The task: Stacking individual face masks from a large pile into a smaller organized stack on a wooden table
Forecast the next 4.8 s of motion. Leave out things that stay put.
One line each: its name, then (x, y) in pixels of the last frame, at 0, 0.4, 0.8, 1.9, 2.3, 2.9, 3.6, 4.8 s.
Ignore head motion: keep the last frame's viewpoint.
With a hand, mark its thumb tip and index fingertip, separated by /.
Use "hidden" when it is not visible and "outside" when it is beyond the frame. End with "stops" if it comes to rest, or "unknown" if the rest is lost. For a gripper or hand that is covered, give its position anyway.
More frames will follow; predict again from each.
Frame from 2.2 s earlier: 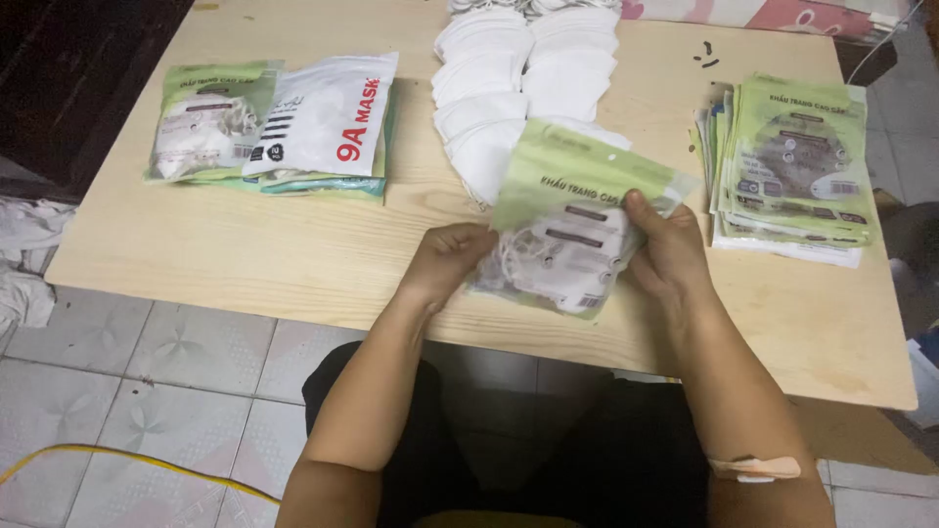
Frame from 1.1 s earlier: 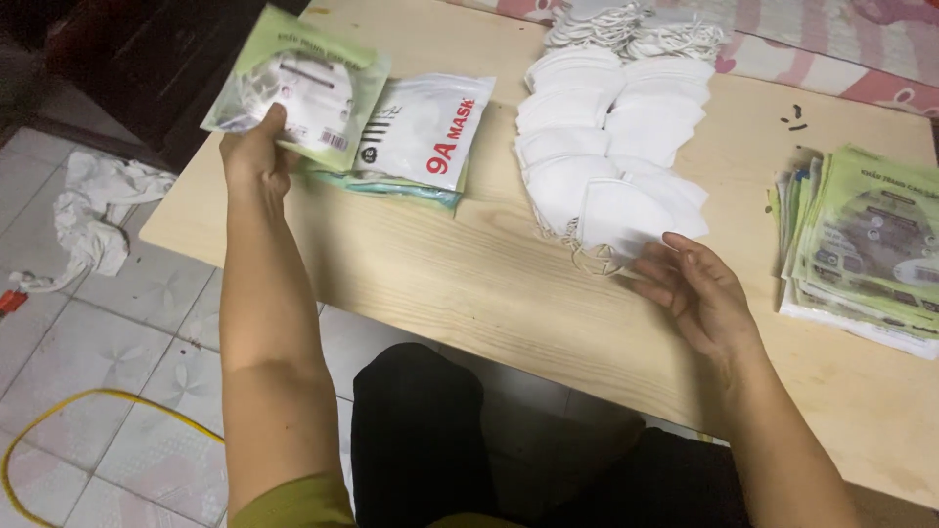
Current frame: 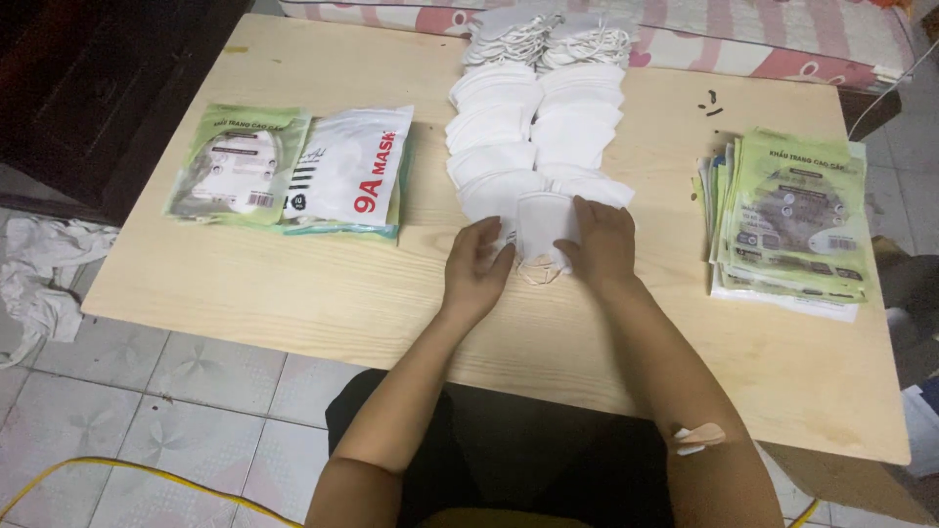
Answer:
small stack of white masks: (543, 227) (545, 231) (530, 269) (510, 267) (504, 268) (513, 273) (522, 276) (524, 276)
white face mask: hidden hidden (562, 215) (573, 226) (578, 225) (530, 268) hidden hidden
left hand: (512, 248)/(497, 220) (501, 253)/(498, 240) (510, 254)/(516, 242) (477, 244)/(491, 239) (480, 244)/(493, 241) (487, 243)/(502, 237) (491, 253)/(504, 247) (493, 248)/(505, 244)
right hand: (562, 239)/(581, 196) (570, 233)/(574, 218) (538, 265)/(544, 248) (605, 221)/(610, 208) (620, 206)/(620, 201) (553, 251)/(555, 241) (578, 239)/(595, 200) (580, 223)/(580, 216)

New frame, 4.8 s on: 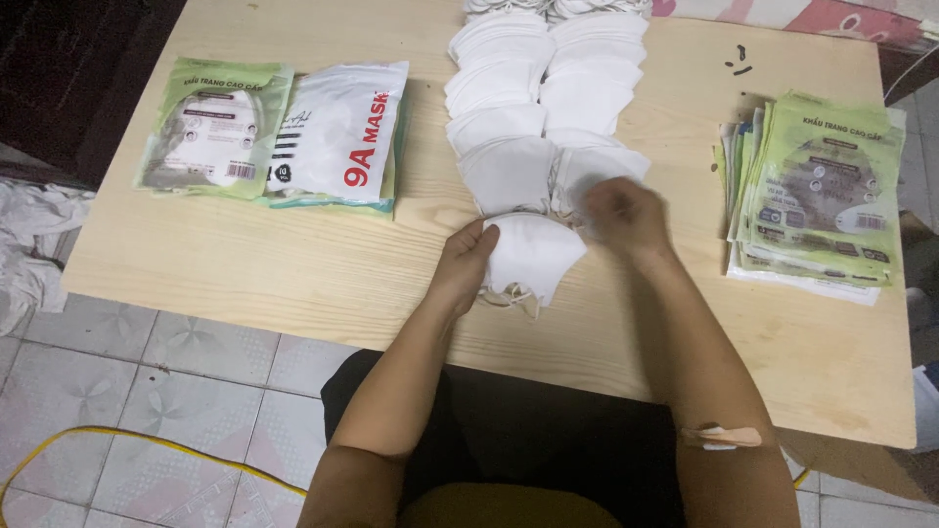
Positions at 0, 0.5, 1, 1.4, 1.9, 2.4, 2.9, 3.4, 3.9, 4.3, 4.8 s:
white face mask: (590, 182) (595, 189) (590, 194) (565, 226) (534, 250) hidden hidden hidden hidden hidden hidden
white face mask: hidden hidden hidden hidden (591, 182) (589, 187) (619, 174) (540, 238) hidden hidden hidden
white face mask: hidden hidden hidden hidden hidden hidden hidden hidden (591, 178) (598, 178) (620, 182)
left hand: (498, 223)/(510, 218) (497, 227)/(508, 219) (494, 228)/(503, 223) (487, 226)/(498, 219) (501, 226)/(510, 218) (508, 232)/(517, 225) (499, 229)/(506, 222) (492, 219)/(502, 211) (506, 230)/(512, 220) (503, 236)/(508, 220) (500, 245)/(521, 236)
right hand: (592, 196)/(592, 188) (608, 211)/(635, 173) (625, 185)/(626, 177) (588, 202)/(593, 187) (556, 229)/(561, 222) (603, 199)/(646, 159) (661, 168)/(669, 164) (577, 219)/(580, 213) (602, 193)/(605, 188) (622, 181)/(678, 151) (645, 187)/(652, 178)

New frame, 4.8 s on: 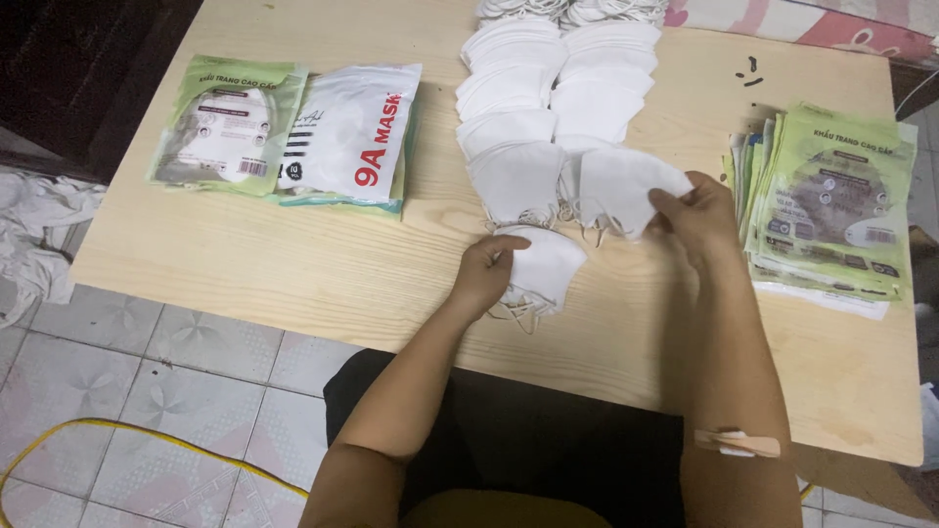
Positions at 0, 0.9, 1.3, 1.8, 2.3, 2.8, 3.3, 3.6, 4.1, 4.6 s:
white face mask: hidden (599, 185) (603, 184) (601, 194) (609, 195) (614, 186) (549, 236) (539, 241) hidden hidden
left hand: (507, 248)/(529, 240) (513, 239)/(521, 239) (523, 244)/(523, 249) (515, 240)/(519, 240) (509, 236)/(515, 236) (503, 233)/(511, 234) (494, 218)/(509, 223) (496, 220)/(510, 225) (517, 241)/(523, 239) (511, 242)/(513, 237)
right hand: (653, 194)/(660, 186) (617, 207)/(625, 200) (613, 208)/(670, 160) (640, 194)/(651, 193) (645, 198)/(658, 198) (650, 191)/(649, 183) (586, 231)/(582, 218) (568, 235)/(566, 227) (610, 200)/(649, 167) (624, 199)/(650, 174)

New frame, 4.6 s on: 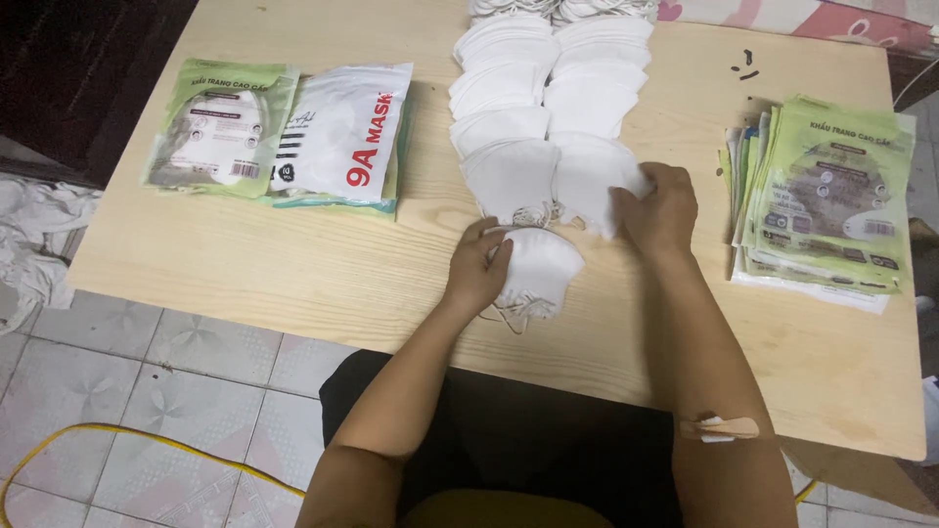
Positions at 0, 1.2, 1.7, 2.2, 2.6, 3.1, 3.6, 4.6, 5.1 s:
white face mask: (597, 186) (547, 243) hidden hidden hidden hidden hidden hidden hidden
white face mask: hidden hidden (594, 176) (590, 184) (629, 168) (550, 255) hidden hidden hidden
left hand: (507, 241)/(509, 235) (496, 223)/(508, 219) (504, 231)/(512, 225) (504, 238)/(512, 232) (505, 237)/(513, 230) (502, 228)/(511, 224) (518, 243)/(524, 235) stops
right hand: (620, 196)/(645, 170) (590, 219)/(588, 209) (580, 211)/(580, 209) (598, 192)/(631, 157) (663, 166)/(670, 158) (568, 237)/(570, 227) (537, 182)/(540, 149) (609, 188)/(629, 144) (621, 183)/(634, 171)

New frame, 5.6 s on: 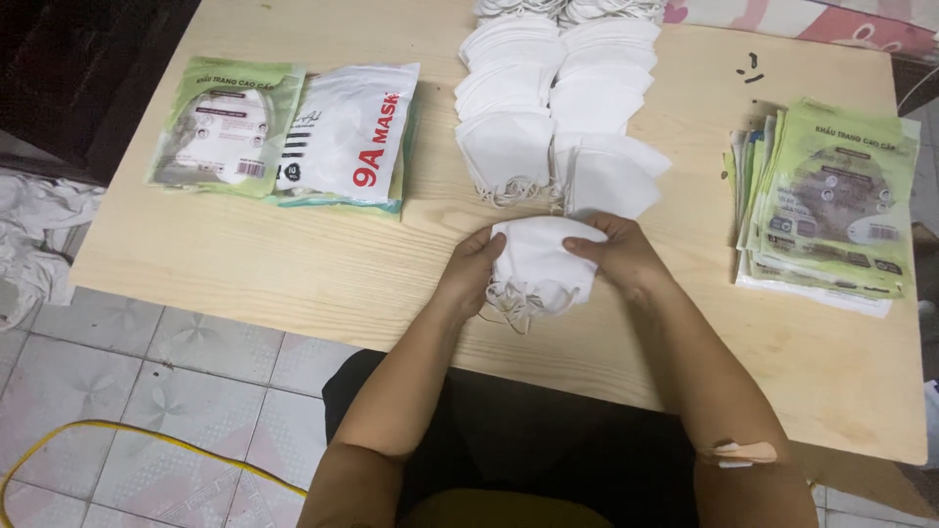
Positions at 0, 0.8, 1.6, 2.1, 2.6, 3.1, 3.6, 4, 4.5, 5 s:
white face mask: hidden (599, 189) (598, 194) (610, 194) (554, 263) (570, 245) (559, 259) hidden hidden hidden
left hand: (507, 234)/(515, 228) (516, 240)/(521, 231) (507, 255)/(527, 244) (515, 255)/(528, 245) (515, 229)/(523, 240) (507, 234)/(514, 230) (511, 229)/(528, 224) (520, 238)/(530, 225) (516, 241)/(529, 228) (509, 242)/(519, 229)
right hand: (557, 239)/(570, 232) (602, 207)/(640, 169) (614, 201)/(630, 176) (646, 180)/(661, 162) (567, 241)/(573, 223) (598, 219)/(601, 202) (576, 235)/(579, 224) (579, 215)/(586, 206) (608, 214)/(646, 170) (628, 193)/(633, 185)

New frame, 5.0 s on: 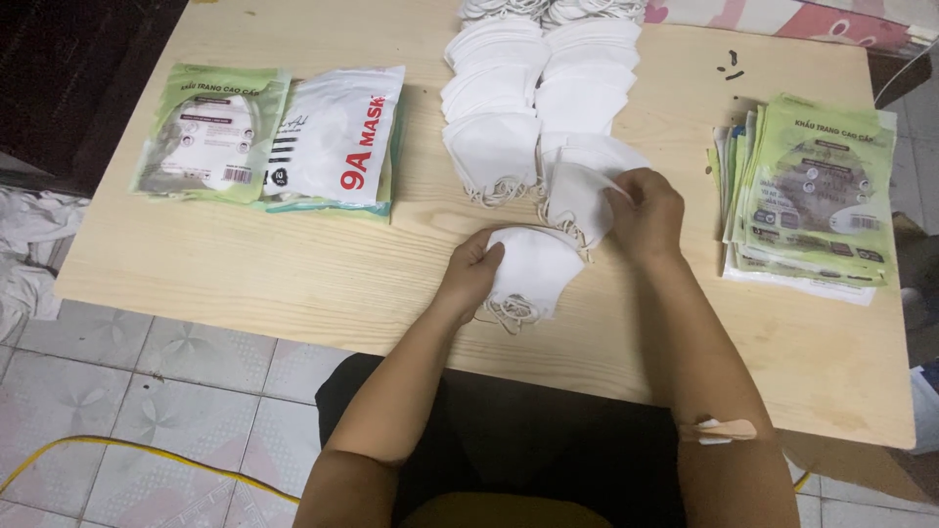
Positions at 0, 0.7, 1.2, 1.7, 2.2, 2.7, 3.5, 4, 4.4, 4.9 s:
white face mask: (584, 199) (554, 254) (542, 259) (560, 256) hidden hidden hidden hidden hidden hidden
white face mask: hidden hidden hidden hidden (582, 178) (589, 191) (536, 262) hidden hidden hidden
white face mask: hidden hidden hidden hidden hidden hidden (590, 173) (588, 183) (595, 185) (564, 228)
left hand: (500, 242)/(510, 229) (495, 235)/(505, 226) (498, 234)/(510, 227) (497, 236)/(508, 227) (504, 245)/(510, 226) (502, 254)/(522, 243) (503, 240)/(510, 239) (509, 245)/(514, 239) (500, 235)/(512, 227) (489, 234)/(503, 229)
right hand: (615, 190)/(620, 183) (570, 229)/(575, 216) (555, 238)/(560, 227) (579, 225)/(579, 213) (584, 197)/(590, 184) (606, 194)/(623, 175) (563, 217)/(565, 209) (596, 201)/(645, 159) (629, 180)/(639, 169) (596, 211)/(599, 187)

